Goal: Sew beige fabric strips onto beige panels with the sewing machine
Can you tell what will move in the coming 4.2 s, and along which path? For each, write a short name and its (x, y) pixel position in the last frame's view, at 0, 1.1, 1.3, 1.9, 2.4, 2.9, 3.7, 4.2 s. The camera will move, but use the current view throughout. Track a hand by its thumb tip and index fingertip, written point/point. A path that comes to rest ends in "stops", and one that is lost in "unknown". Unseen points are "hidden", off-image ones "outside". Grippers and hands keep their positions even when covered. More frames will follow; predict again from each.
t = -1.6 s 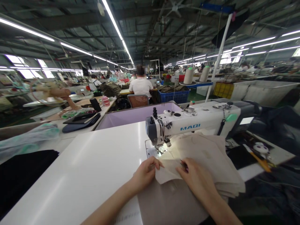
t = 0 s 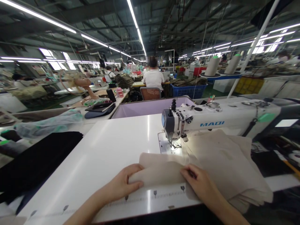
beige fabric piece: (160, 170) (159, 169) (158, 169) (159, 169) (158, 167) (159, 167) (160, 168) (166, 150)
small dark thread snips: (192, 174) (186, 172) (186, 172) (186, 173) (184, 170) (184, 169) (179, 171) (175, 166)
left hand: (144, 181)/(146, 180) (135, 167)/(138, 170) (136, 165)/(141, 168) (137, 164)/(143, 166) (140, 162)/(142, 165) (140, 162)/(141, 164) (141, 168)/(148, 166) (166, 144)/(165, 137)
right hand: (182, 171)/(182, 178) (174, 170)/(175, 170) (173, 170)/(175, 170) (175, 170)/(175, 171) (175, 165)/(175, 172) (176, 164)/(178, 174) (184, 172)/(177, 171) (174, 165)/(171, 162)

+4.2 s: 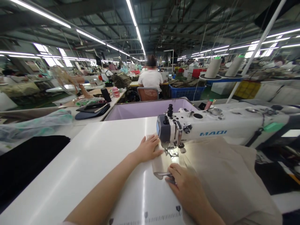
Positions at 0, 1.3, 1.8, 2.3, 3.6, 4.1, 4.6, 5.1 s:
beige fabric piece: (162, 159) (161, 157) (158, 152) (157, 144) (154, 140) (144, 171) (144, 164) (144, 150)
small dark thread snips: (171, 179) (171, 174) (171, 173) (171, 168) (171, 169) (174, 181) (171, 177) (171, 169)
left hand: (162, 152)/(161, 144) (162, 149)/(162, 144) (167, 173)/(171, 173) (164, 161)/(169, 159) (164, 161)/(168, 157) (166, 185)/(172, 174) (165, 178)/(170, 170) (165, 156)/(166, 156)
right hand: (170, 178)/(167, 174) (171, 175)/(168, 174) (175, 175)/(167, 170) (174, 170)/(168, 168) (172, 171)/(168, 166) (180, 186)/(170, 178) (176, 179)/(168, 176) (174, 171)/(166, 166)

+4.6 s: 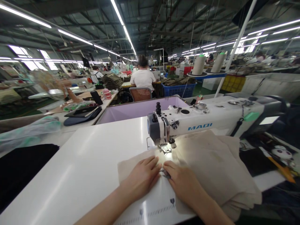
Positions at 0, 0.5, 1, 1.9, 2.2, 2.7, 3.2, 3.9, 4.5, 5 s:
beige fabric piece: (138, 164) (138, 151) (136, 151) (137, 167) (137, 166) (138, 166) (137, 160) (137, 152) (136, 153) (147, 178)
small dark thread snips: (165, 174) (165, 166) (166, 171) (166, 175) (166, 174) (167, 177) (165, 167) (164, 165) (165, 169) (171, 169)
left hand: (160, 175)/(163, 167) (158, 154)/(160, 154) (155, 158)/(159, 149) (161, 187)/(165, 168) (161, 187)/(165, 167) (161, 190)/(167, 170) (161, 176)/(164, 162) (159, 164)/(161, 151) (157, 164)/(158, 149) (137, 163)/(138, 162)
right hand: (170, 175)/(163, 173) (167, 168)/(161, 164) (169, 173)/(162, 170) (171, 178)/(161, 169) (170, 177)/(162, 170) (171, 179)/(163, 173) (169, 166)/(164, 164) (168, 165)/(164, 164) (169, 170)/(162, 163) (172, 171)/(162, 163)

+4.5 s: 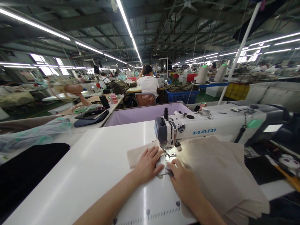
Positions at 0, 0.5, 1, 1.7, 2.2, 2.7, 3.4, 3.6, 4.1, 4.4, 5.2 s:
beige fabric piece: (142, 154) (152, 179) (137, 174) (143, 164) (144, 163) (147, 161) (145, 150) (145, 149) (145, 149) (141, 156) (164, 180)
small dark thread snips: (170, 172) (176, 172) (170, 188) (171, 175) (171, 174) (172, 180) (170, 169) stops
left hand: (162, 167)/(163, 152) (143, 164)/(144, 164) (157, 174)/(161, 171) (166, 167)/(169, 160) (166, 167)/(169, 160) (167, 177)/(171, 171) (163, 161)/(167, 157) (163, 161)/(168, 158) (162, 161)/(166, 156) (161, 164)/(163, 159) (164, 170)/(165, 169)
right hand: (174, 173)/(167, 166) (177, 174)/(168, 165) (175, 190)/(166, 183) (175, 176)/(168, 173) (175, 176)/(168, 173) (176, 180)/(168, 174) (173, 170)/(167, 168) (174, 170)/(167, 168) (174, 170)/(167, 168) (174, 172)/(167, 169) (173, 169)/(167, 167)

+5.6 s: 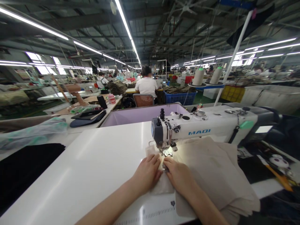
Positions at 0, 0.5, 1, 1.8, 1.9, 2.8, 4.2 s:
beige fabric piece: (160, 172) (149, 145) (144, 139) stops
beige fabric piece: (208, 167) (208, 167) (207, 167) (209, 166) (195, 169) (150, 180) (127, 224)
small dark thread snips: (165, 167) (204, 176) (201, 179) (194, 181) (181, 203) (178, 180) (151, 170)
left hand: (161, 173)/(163, 164) (154, 161)/(154, 149) (167, 175)/(167, 177) (168, 172)/(176, 160) (162, 180)/(174, 171) (132, 174)/(133, 181) outside
right hand: (169, 170)/(163, 168) (198, 175)/(196, 176) (193, 175)/(197, 181) (191, 180)/(187, 180) (181, 197)/(178, 199) (167, 183)/(166, 177) (140, 172)/(144, 177)

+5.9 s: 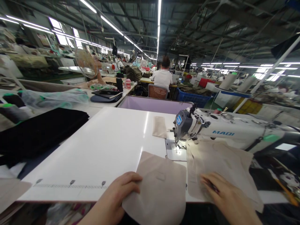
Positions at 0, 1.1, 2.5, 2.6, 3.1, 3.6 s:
beige fabric piece: (158, 187) (165, 178) (161, 163) (161, 164) (161, 167) (162, 167)
small dark thread snips: (211, 185) (252, 205) (183, 166) (184, 167) (186, 171) (186, 172)
left hand: (127, 194)/(141, 195) (138, 178)/(144, 178) (143, 157)/(142, 162) (142, 157)/(142, 156) (140, 158)/(142, 163) (140, 159)/(144, 161)
right hand: (205, 183)/(200, 180) (240, 210)/(235, 205) (176, 163)/(172, 163) (176, 165)/(172, 164) (177, 169)/(173, 168) (177, 170)/(174, 168)

